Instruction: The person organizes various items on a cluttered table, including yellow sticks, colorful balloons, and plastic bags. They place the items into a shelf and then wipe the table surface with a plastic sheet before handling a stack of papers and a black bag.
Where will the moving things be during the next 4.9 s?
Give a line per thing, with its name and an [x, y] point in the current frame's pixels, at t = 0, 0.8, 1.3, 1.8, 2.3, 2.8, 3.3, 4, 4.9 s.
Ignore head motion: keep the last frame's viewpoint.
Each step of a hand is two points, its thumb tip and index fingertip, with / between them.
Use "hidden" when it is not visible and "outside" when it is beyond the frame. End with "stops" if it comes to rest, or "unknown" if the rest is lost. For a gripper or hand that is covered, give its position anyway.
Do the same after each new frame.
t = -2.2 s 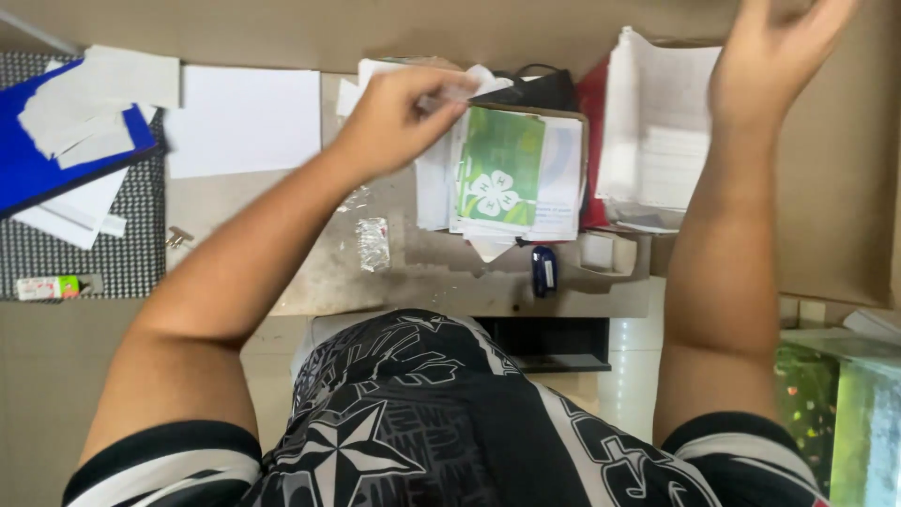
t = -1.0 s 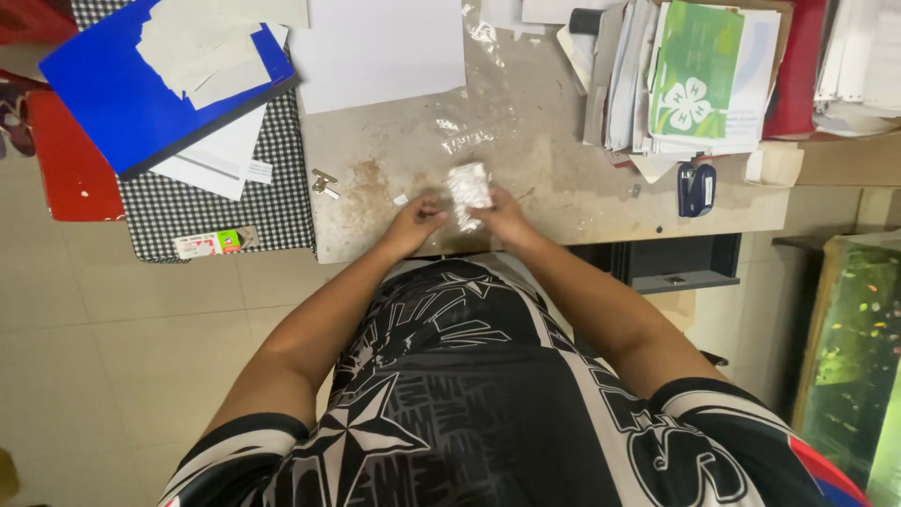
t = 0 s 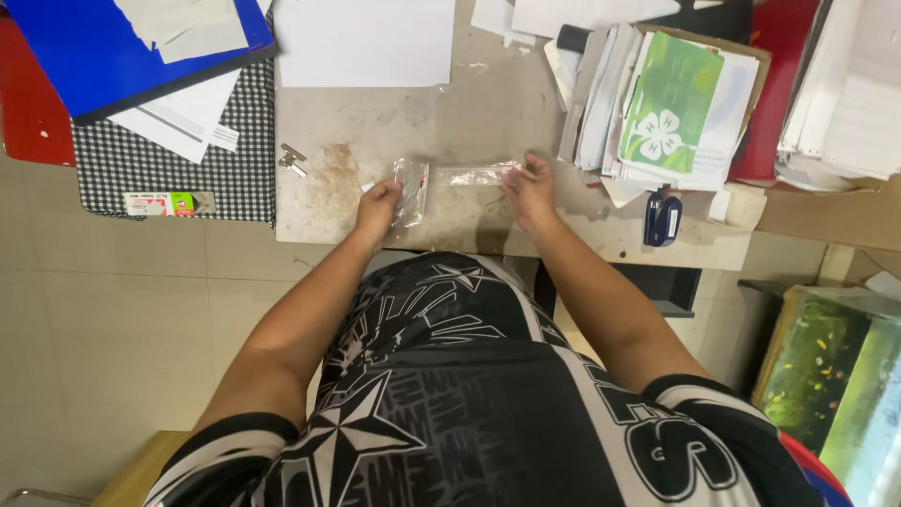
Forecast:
small clear zip bag with red stripe: [410, 192] [378, 193] [378, 193] [378, 193] [378, 193] [378, 193] [394, 163] [408, 173] [408, 173]
large clear zip bag: [473, 158] [439, 171] [401, 173] [369, 183] [411, 210] [377, 242] [308, 235] [303, 227] [305, 224]
left hand: [398, 189]/[404, 190] [435, 208]/[445, 198] [425, 195]/[423, 194] [440, 210]/[442, 202] [454, 261]/[446, 195] [427, 282]/[410, 194] [360, 262]/[318, 193] [349, 266]/[325, 193] [348, 266]/[327, 193]
right hand: [513, 174]/[525, 158] [457, 191]/[461, 178] [456, 188]/[456, 184] [453, 168]/[443, 181] [463, 171]/[416, 172] [436, 179]/[395, 197] [415, 176]/[406, 177] [391, 186]/[396, 184] [443, 186]/[448, 177]

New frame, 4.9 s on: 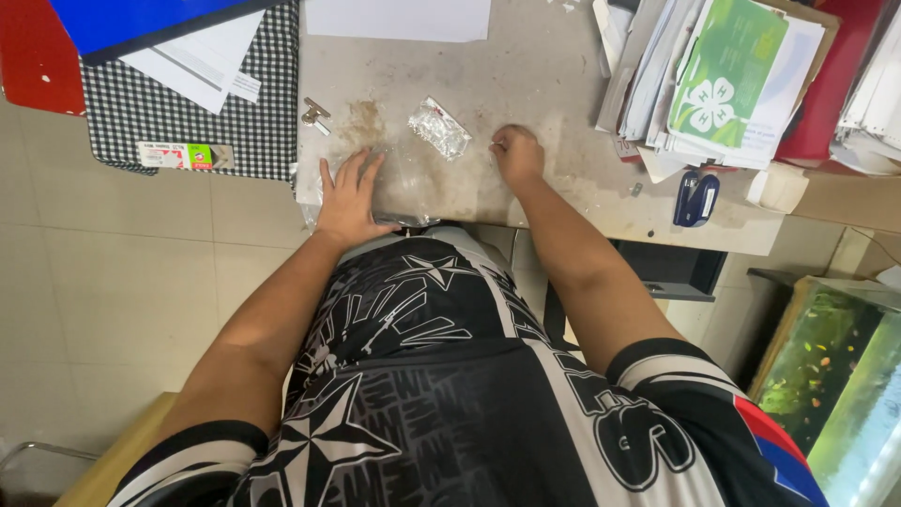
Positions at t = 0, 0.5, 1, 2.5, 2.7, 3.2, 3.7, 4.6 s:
large clear zip bag: [366, 186] [370, 189] [364, 192] [412, 185] [412, 188] [419, 184] [419, 190] [423, 181]
left hand: [397, 232]/[378, 154] [404, 228]/[383, 151] [395, 237]/[371, 160] [430, 237]/[428, 154] [432, 237]/[428, 155] [433, 238]/[432, 155] [437, 239]/[431, 156] [441, 231]/[440, 150]
right hand: [492, 149]/[498, 139] [428, 173]/[430, 170] [453, 210]/[453, 198] [519, 214]/[513, 175] [534, 184]/[521, 166] [563, 197]/[610, 186] [547, 179]/[584, 154] [614, 197]/[659, 189]

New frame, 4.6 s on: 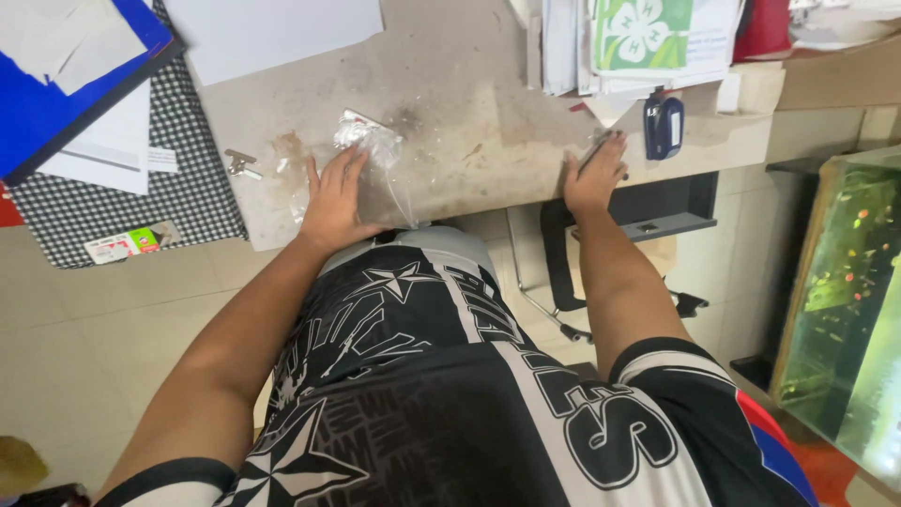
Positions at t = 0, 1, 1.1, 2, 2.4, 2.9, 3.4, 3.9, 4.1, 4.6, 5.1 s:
small clear zip bag with red stripe: [367, 138] [367, 138] [367, 138] [367, 138] [422, 141] [455, 144] [455, 144] [494, 115] [476, 141] [459, 110] [466, 114]
large clear zip bag: [355, 186] [346, 174] [344, 174] [341, 177] [338, 182] [347, 182] [348, 189] [364, 178] [384, 162] [382, 165] [370, 160]
left hand: [388, 232]/[362, 151] [396, 211]/[342, 142] [394, 211]/[341, 142] [389, 204]/[332, 141] [389, 204]/[325, 146] [391, 209]/[328, 157] [393, 209]/[322, 168] [409, 207]/[357, 147] [418, 206]/[383, 135] [417, 212]/[388, 139] [409, 201]/[367, 127]
right hand: [572, 152]/[620, 132] [447, 79]/[459, 19] [430, 112]/[422, 54] [425, 124]/[404, 82] [418, 149]/[376, 117] [345, 124]/[302, 87] [439, 171]/[399, 164] [441, 163]/[423, 129] [471, 131]/[481, 78] [465, 136]/[491, 87] [484, 131]/[500, 111]

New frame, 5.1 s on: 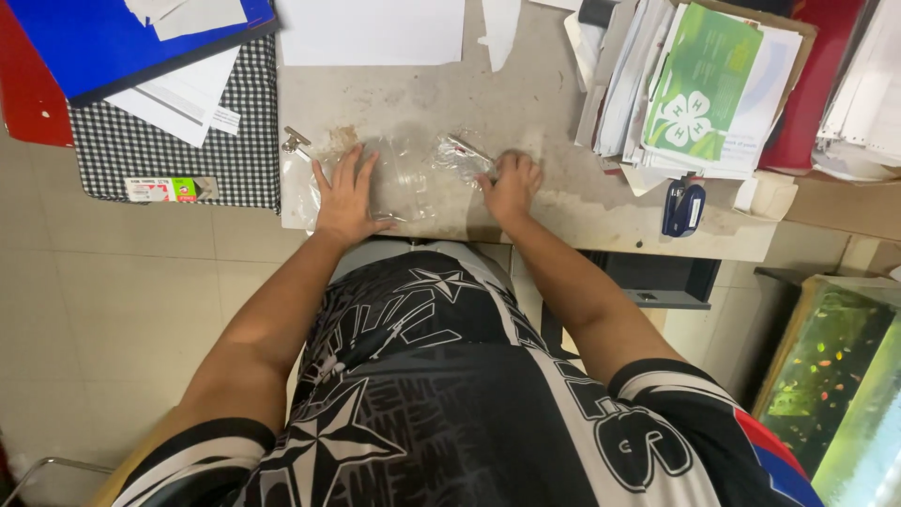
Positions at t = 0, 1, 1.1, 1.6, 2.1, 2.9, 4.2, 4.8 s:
small clear zip bag with red stripe: [466, 159] [435, 153] [435, 142] [424, 165] [387, 192] [374, 194] hidden hidden
large clear zip bag: [366, 180] [357, 169] [357, 168] [348, 174] [358, 177] [355, 186] stops
left hand: [395, 227]/[371, 149] [392, 217]/[348, 138] [391, 218]/[348, 138] [393, 224]/[353, 138] [391, 215]/[371, 145] [398, 235]/[374, 140] [394, 220]/[367, 134] [398, 222]/[365, 134]
right hand: [480, 177]/[498, 162] [456, 155]/[452, 146] [460, 150]/[456, 141] [451, 165]/[447, 153] [404, 188]/[406, 189] [398, 207]/[384, 180] [414, 153]/[414, 137] [468, 174]/[469, 146]

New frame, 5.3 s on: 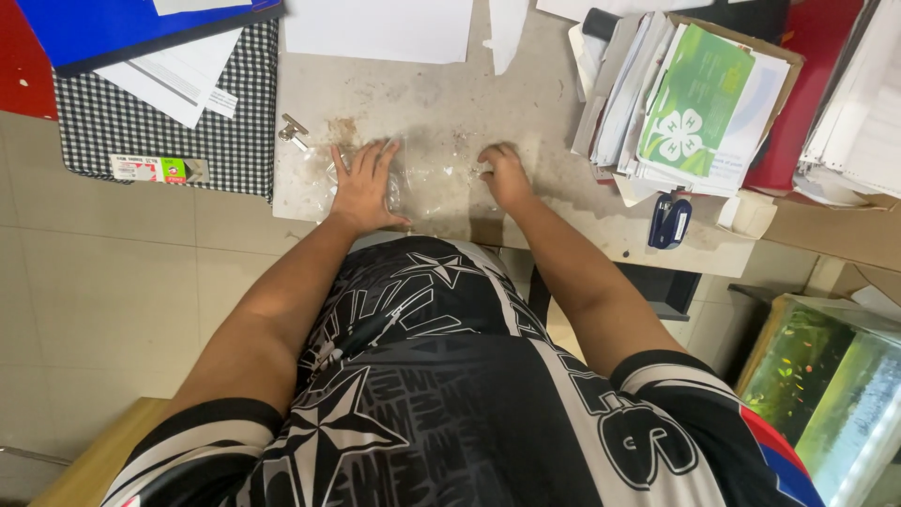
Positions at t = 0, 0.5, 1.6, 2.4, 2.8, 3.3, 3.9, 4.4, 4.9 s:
large clear zip bag: [367, 182] [364, 199] [360, 234] [361, 212] [359, 214] [369, 213] stops
left hand: [409, 228]/[392, 141] [415, 232]/[382, 153] [404, 251]/[344, 201] [405, 217]/[329, 192] [399, 214]/[330, 192] [404, 216]/[329, 196] [404, 213]/[329, 193] [400, 212]/[336, 190] [409, 213]/[334, 191]
right hand: [484, 177]/[482, 161] [485, 143]/[492, 130] [429, 106]/[429, 60] [373, 185]/[344, 151] [365, 204]/[337, 187] [390, 177]/[388, 131] [379, 185]/[366, 158] [383, 217]/[364, 190] [454, 122]/[480, 70]

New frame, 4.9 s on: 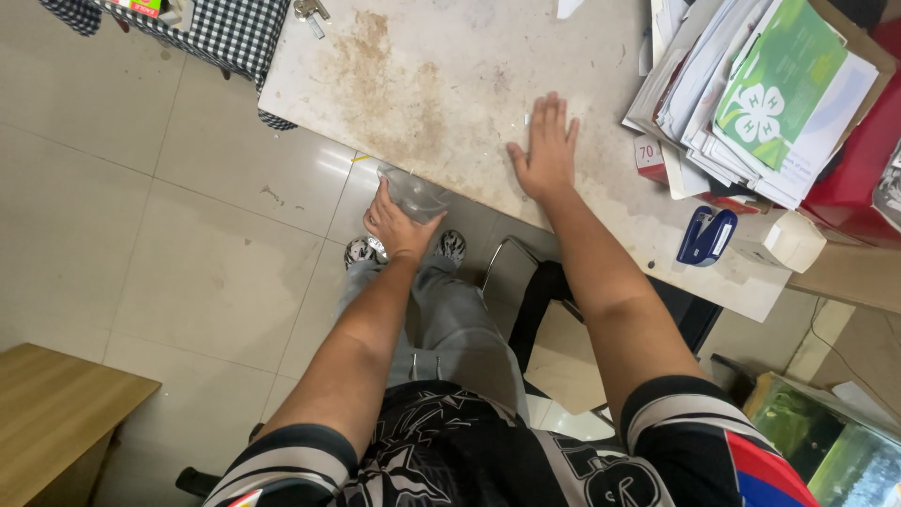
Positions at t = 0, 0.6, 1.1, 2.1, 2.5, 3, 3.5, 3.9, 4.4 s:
large clear zip bag: [410, 201] [399, 201] [403, 199] [402, 200] [384, 198] [382, 193] [395, 218] [447, 220] [561, 177]
left hand: [444, 213]/[380, 176] [436, 213]/[377, 176] [436, 215]/[379, 178] [430, 213]/[370, 179] [418, 206]/[363, 184] [418, 210]/[365, 183] [415, 237]/[367, 203] [469, 249]/[417, 196] [539, 179]/[538, 151]
right hand: [513, 137]/[548, 96] [417, 198]/[401, 164] [419, 213]/[430, 155] [429, 184]/[424, 148] [399, 201]/[390, 155] [382, 199]/[378, 142] [417, 233]/[422, 183] [469, 243]/[475, 210] [592, 176]/[608, 159]

